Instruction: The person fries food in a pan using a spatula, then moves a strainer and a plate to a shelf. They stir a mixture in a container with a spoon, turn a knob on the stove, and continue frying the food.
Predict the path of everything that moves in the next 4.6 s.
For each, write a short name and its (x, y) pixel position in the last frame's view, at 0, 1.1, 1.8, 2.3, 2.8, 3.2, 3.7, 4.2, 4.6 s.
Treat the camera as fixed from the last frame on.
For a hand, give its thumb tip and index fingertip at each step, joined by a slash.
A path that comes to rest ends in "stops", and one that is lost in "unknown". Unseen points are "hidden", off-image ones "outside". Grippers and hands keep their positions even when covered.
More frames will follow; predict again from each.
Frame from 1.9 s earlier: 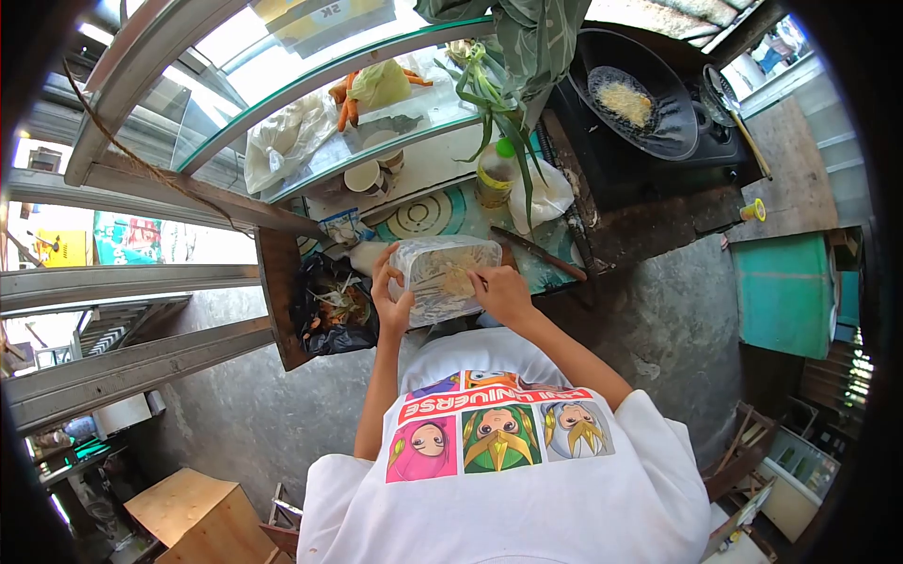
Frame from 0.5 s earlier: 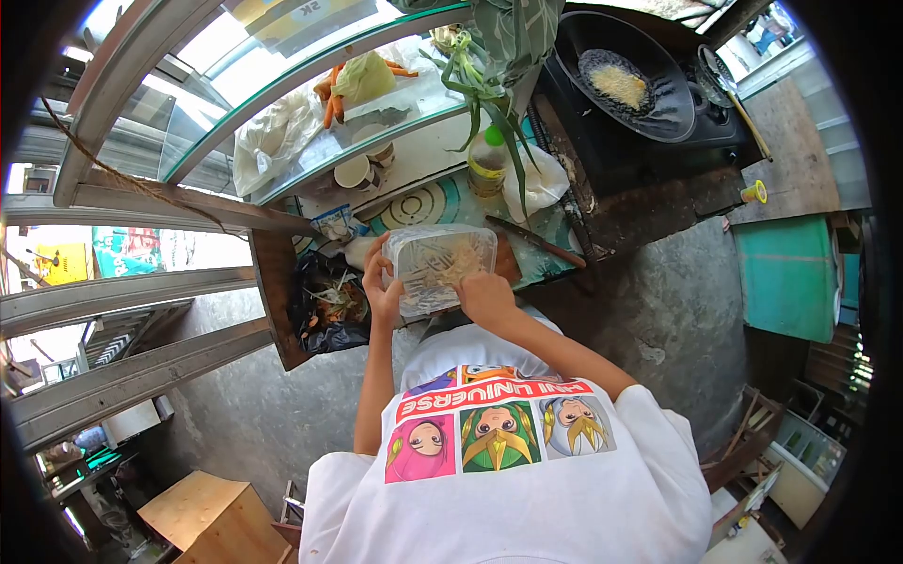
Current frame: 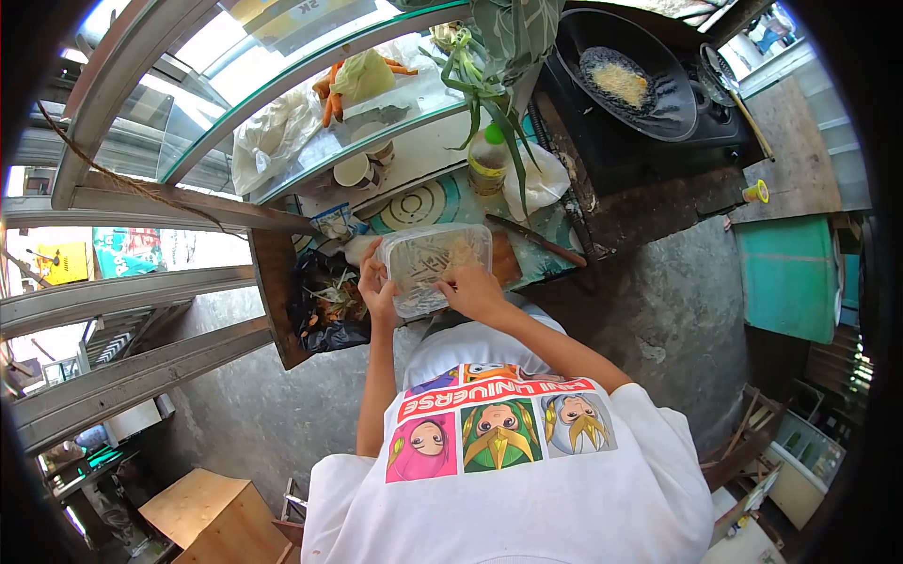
small yellowish spoon: (435, 283) (477, 274) (443, 290) (411, 290) (423, 288) (446, 273) (462, 275) (469, 281) (447, 273)
left hand: (390, 284)/(379, 280) (409, 287)/(397, 282) (412, 290)/(399, 285) (387, 290)/(379, 289) (403, 290)/(392, 290) (411, 284)/(400, 283) (413, 281)/(402, 281) (397, 286)/(387, 284) (396, 277)/(387, 271)
right hand: (441, 286)/(450, 286) (477, 279)/(492, 275) (452, 290)/(465, 287) (421, 291)/(436, 292) (431, 291)/(443, 294) (459, 281)/(463, 284) (466, 282)/(472, 288) (469, 287)/(476, 290) (450, 273)/(463, 278)

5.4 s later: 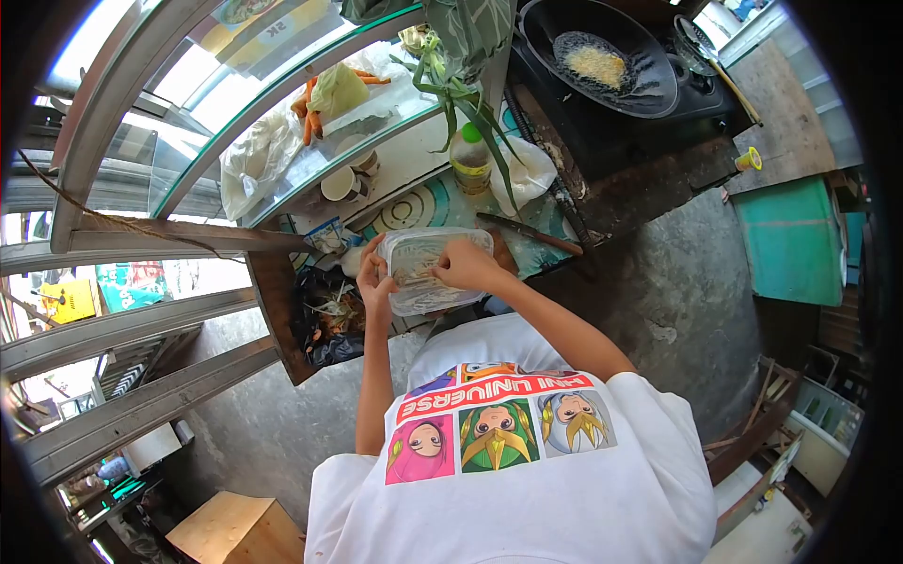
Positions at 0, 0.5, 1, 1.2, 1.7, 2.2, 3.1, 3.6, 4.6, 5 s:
small yellowish spoon: (430, 271) (468, 257) (476, 258) (467, 244) (490, 260) (493, 278) hidden hidden (464, 277) (492, 276)
left hand: (392, 281)/(379, 277) (394, 281)/(382, 274) (396, 275)/(386, 276) (402, 275)/(391, 276) (416, 290)/(405, 290) (429, 285)/(417, 286) (421, 287)/(408, 288) (425, 281)/(413, 283) (420, 287)/(407, 285) (414, 283)/(401, 283)
right hand: (439, 273)/(453, 272) (472, 256)/(484, 261) (485, 256)/(498, 261) (476, 249)/(483, 253) (496, 268)/(506, 275) (496, 280)/(503, 284) (502, 257)/(506, 254) (501, 276)/(503, 276) (479, 280)/(487, 279) (513, 269)/(522, 266)

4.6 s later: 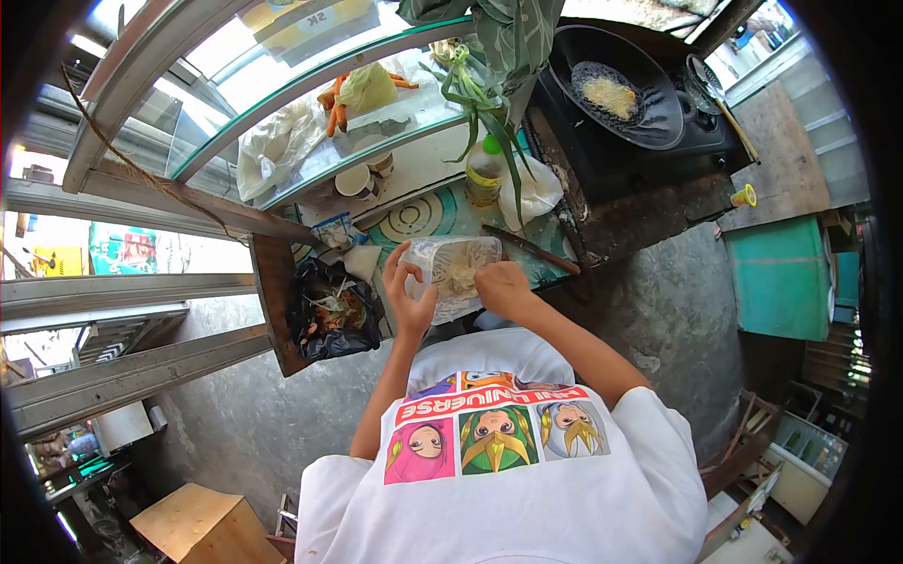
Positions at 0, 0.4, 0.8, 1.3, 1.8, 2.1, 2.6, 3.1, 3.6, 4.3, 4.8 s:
clear plastic batter container: (451, 276) (451, 274) (450, 270) (432, 265) (423, 272) stops
small yellowish spoon: (470, 282) (498, 282) (484, 278) (482, 272) (482, 299) stops
left hand: (428, 286)/(416, 283) (422, 282)/(410, 280) (420, 279)/(407, 275) (387, 275)/(383, 272) (379, 284)/(366, 271) (406, 280)/(402, 272) (532, 304)/(524, 309) (678, 348)/(669, 353) (684, 318)/(679, 323) (675, 215)/(671, 219) (669, 221)/(668, 219)
right hand: (483, 287)/(490, 287) (518, 277)/(527, 276) (490, 280)/(501, 279) (488, 276)/(494, 276) (515, 278)/(525, 286) (530, 299)/(537, 313) (583, 325)/(585, 332) (675, 384)/(676, 386) (708, 335)/(707, 335) (772, 191)/(768, 192) (739, 130)/(734, 135)

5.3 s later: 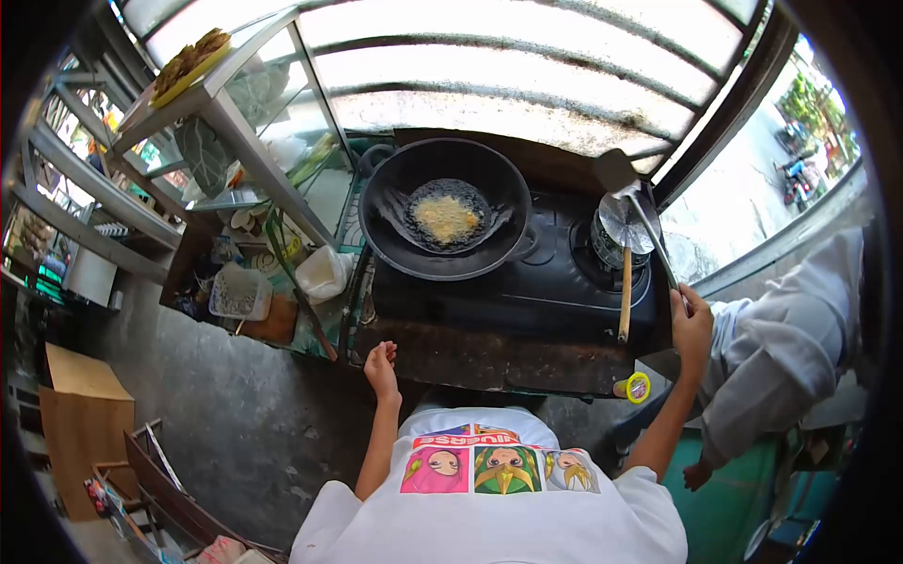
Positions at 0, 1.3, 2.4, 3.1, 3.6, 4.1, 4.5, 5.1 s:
long metal spatula: (648, 230) (483, 233) (478, 256) (474, 249) (455, 247) (478, 240) (467, 246) (450, 215)
right hand: (673, 293)/(679, 288) (533, 254)/(527, 246) (516, 281)/(524, 287) (513, 279)/(523, 289) (486, 268)/(495, 280) (502, 267)/(511, 278) (495, 273)/(502, 282) (480, 241)/(488, 252)

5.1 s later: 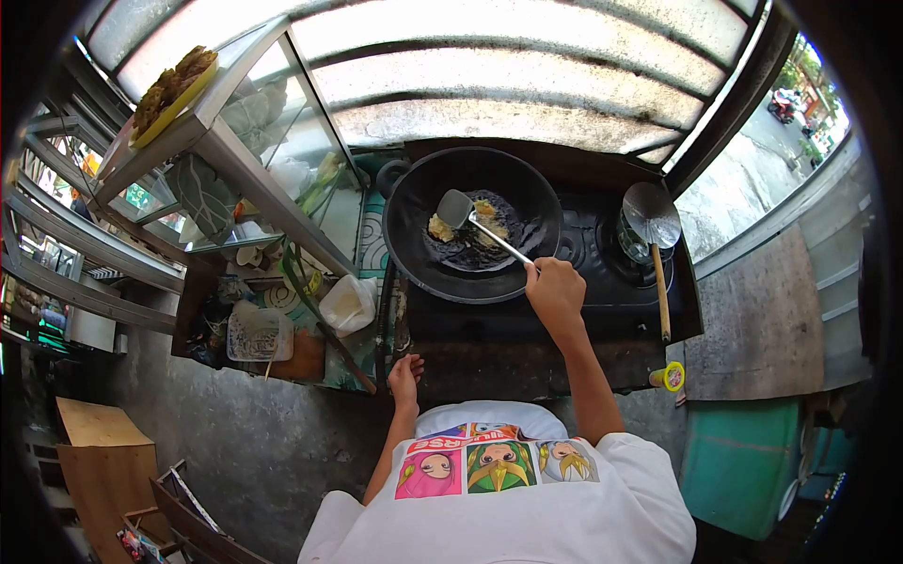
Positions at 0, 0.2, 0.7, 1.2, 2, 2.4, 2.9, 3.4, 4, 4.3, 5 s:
long metal spatula: (492, 235) (490, 224) (523, 249) (514, 238) (521, 228) (530, 231) (508, 244) (509, 227) (518, 227) (515, 230) (558, 272)
golden batter fritters: (470, 226) (466, 225) (473, 230) (473, 231) (476, 237) (473, 232) (466, 245) (470, 237) (473, 232) (473, 231) (467, 225)
right hand: (531, 263)/(539, 272) (527, 253)/(536, 260) (556, 275)/(565, 282) (542, 260)/(552, 269) (554, 263)/(560, 272) (563, 259)/(571, 267) (553, 271)/(560, 276) (551, 254)/(559, 264) (555, 253)/(564, 261) (552, 256)/(560, 262) (609, 289)/(612, 282)

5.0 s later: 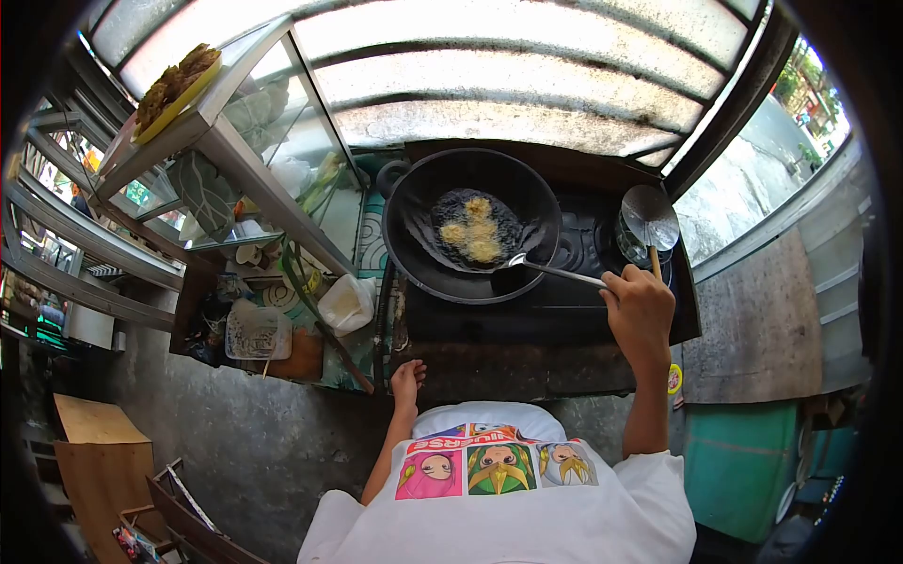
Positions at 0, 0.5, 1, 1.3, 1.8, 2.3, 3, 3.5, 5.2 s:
long metal spatula: (556, 272) (520, 271) (558, 244) (554, 247) (535, 271) (547, 261) (547, 256) (554, 253) (571, 253)
right hand: (607, 289)/(610, 282) (565, 302)/(569, 301) (597, 280)/(603, 289) (589, 281)/(596, 293) (574, 297)/(584, 311) (585, 294)/(590, 309) (587, 294)/(593, 307) (592, 291)/(599, 305) (607, 295)/(609, 311)

